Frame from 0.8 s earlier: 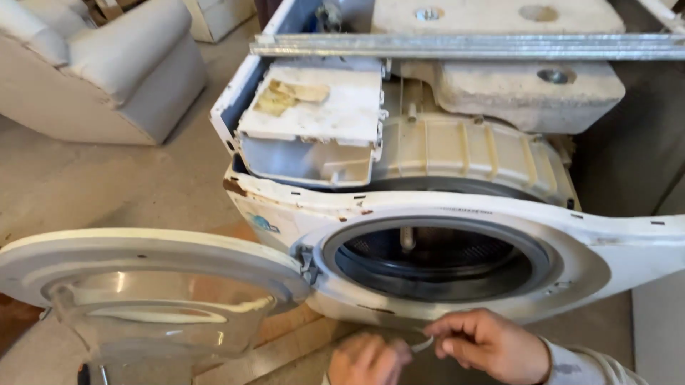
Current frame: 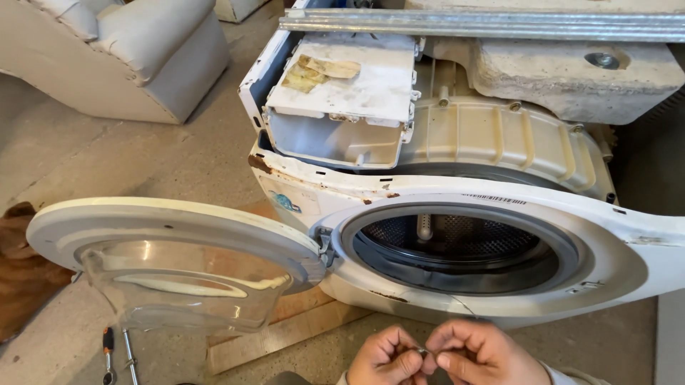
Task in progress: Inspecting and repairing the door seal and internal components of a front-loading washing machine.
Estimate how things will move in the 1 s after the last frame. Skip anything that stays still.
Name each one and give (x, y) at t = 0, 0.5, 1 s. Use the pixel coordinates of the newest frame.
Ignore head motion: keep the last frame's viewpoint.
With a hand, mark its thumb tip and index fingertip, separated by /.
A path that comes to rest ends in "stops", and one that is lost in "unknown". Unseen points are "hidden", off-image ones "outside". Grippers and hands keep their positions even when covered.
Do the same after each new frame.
left hand: (419, 356)/(416, 354) (425, 359)/(421, 350) (400, 358)/(405, 360)

